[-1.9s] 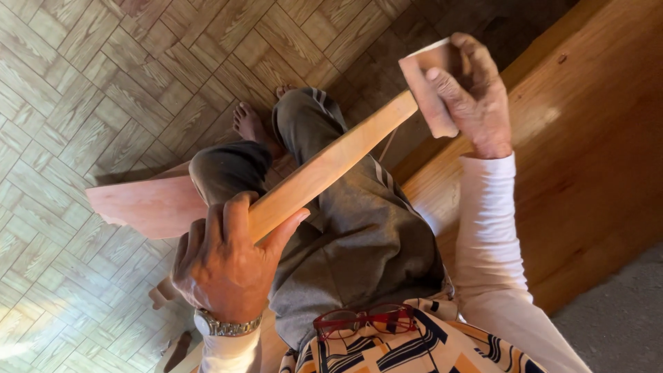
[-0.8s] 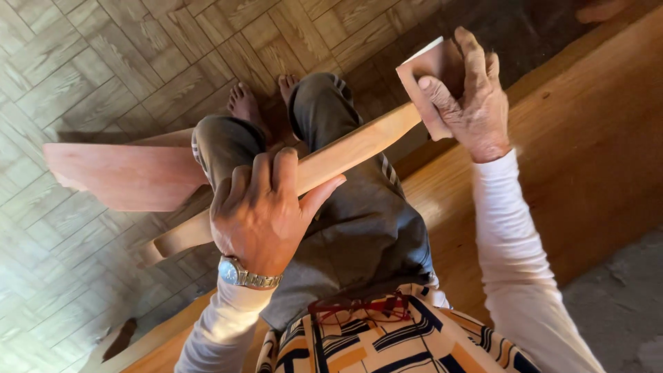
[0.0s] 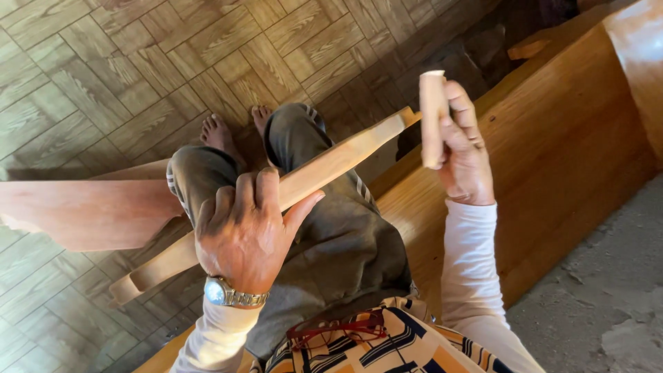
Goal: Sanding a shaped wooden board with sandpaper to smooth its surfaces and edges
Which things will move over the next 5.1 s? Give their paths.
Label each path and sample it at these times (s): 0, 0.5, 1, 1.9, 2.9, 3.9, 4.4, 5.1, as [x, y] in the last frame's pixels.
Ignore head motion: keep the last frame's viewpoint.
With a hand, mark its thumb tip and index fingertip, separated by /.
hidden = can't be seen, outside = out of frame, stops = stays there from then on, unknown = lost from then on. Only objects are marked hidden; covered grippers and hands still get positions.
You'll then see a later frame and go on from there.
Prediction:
shaped light wooden board: [285, 192] [278, 194] [275, 196] [284, 193] [292, 179] [296, 179] [292, 181] [305, 176]
folded reddish sandpaper: [433, 116] [395, 125] [395, 118] [414, 108] [441, 84] [429, 96] [415, 99] [417, 121]
left hand: [325, 191]/[268, 186] [323, 189]/[266, 188] [324, 190]/[267, 186] [320, 194]/[263, 184] [306, 185]/[251, 174] [312, 192]/[256, 178] [313, 191]/[257, 177] [336, 180]/[305, 143]
right hand: [438, 123]/[442, 92] [390, 162]/[399, 108] [401, 161]/[384, 123] [409, 128]/[395, 119] [424, 99]/[419, 84] [413, 110]/[406, 99] [408, 112]/[405, 98] [409, 134]/[403, 120]

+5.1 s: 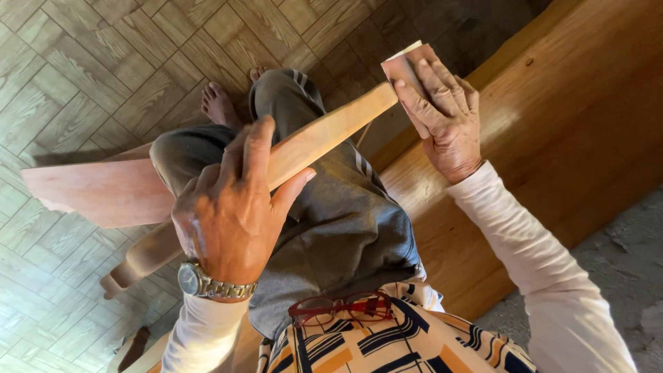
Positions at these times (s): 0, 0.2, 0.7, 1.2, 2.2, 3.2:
shaped light wooden board: [271, 169] [277, 169] [275, 175] [278, 181] [266, 231] [259, 237]
folded reddish sandpaper: [416, 81] [425, 69] [476, 11] [413, 69] [413, 126] [447, 113]
left hand: [311, 169]/[265, 131] [319, 171]/[269, 152] [313, 177]/[261, 164] [313, 180]/[258, 176] [239, 267]/[218, 269] [221, 269]/[228, 270]
right hand: [408, 98]/[398, 83] [412, 91]/[405, 75] [463, 42]/[445, 17] [410, 84]/[395, 71] [425, 174]/[412, 110] [454, 98]/[441, 67]

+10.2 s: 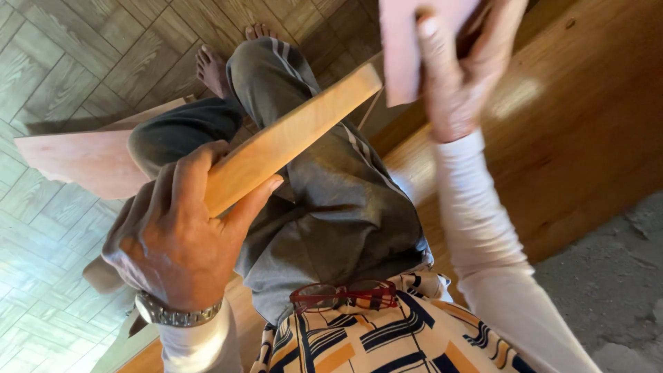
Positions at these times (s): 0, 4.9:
shaped light wooden board: [243, 174] [291, 203]
left hand: [281, 169]/[214, 158] [353, 247]/[367, 228]

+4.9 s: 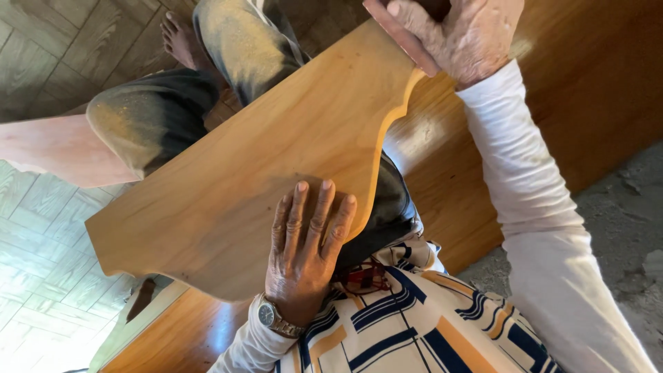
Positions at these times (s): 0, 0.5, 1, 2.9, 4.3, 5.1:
shaped light wooden board: [264, 176] [259, 175] [264, 171] [271, 164] [265, 128] [235, 131]
folded reddish sandpaper: hidden hidden [469, 40] [420, 4] outside outside
left hand: [336, 219]/[349, 197] [336, 226]/[349, 197] [345, 223]/[360, 196] [311, 225]/[339, 198] [320, 141]/[333, 118] [290, 129]/[296, 90]

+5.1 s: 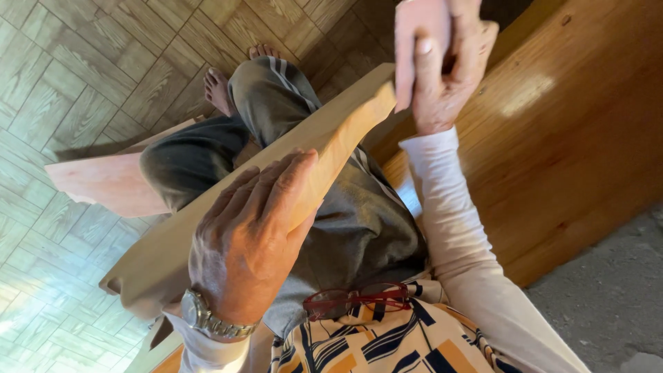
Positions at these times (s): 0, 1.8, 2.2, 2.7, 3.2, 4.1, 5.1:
shaped light wooden board: [259, 186] [266, 181] [249, 149] [282, 161] [275, 161] [269, 155] [272, 179]
folded reddish sandpaper: [420, 47] [448, 55] [417, 60] [420, 47] [409, 46] [452, 60] [446, 62]
left hand: [303, 183]/[308, 155] [304, 190]/[292, 159] [275, 148]/[255, 101] [324, 153]/[296, 107] [311, 154]/[282, 116] [302, 161]/[272, 118] [312, 173]/[287, 146]
right hand: [429, 37]/outside [464, 5]/outside [425, 47]/[451, 11] [414, 33]/[456, 3] [402, 34]/[439, 7] [452, 54]/[464, 31] [441, 47]/[472, 4]

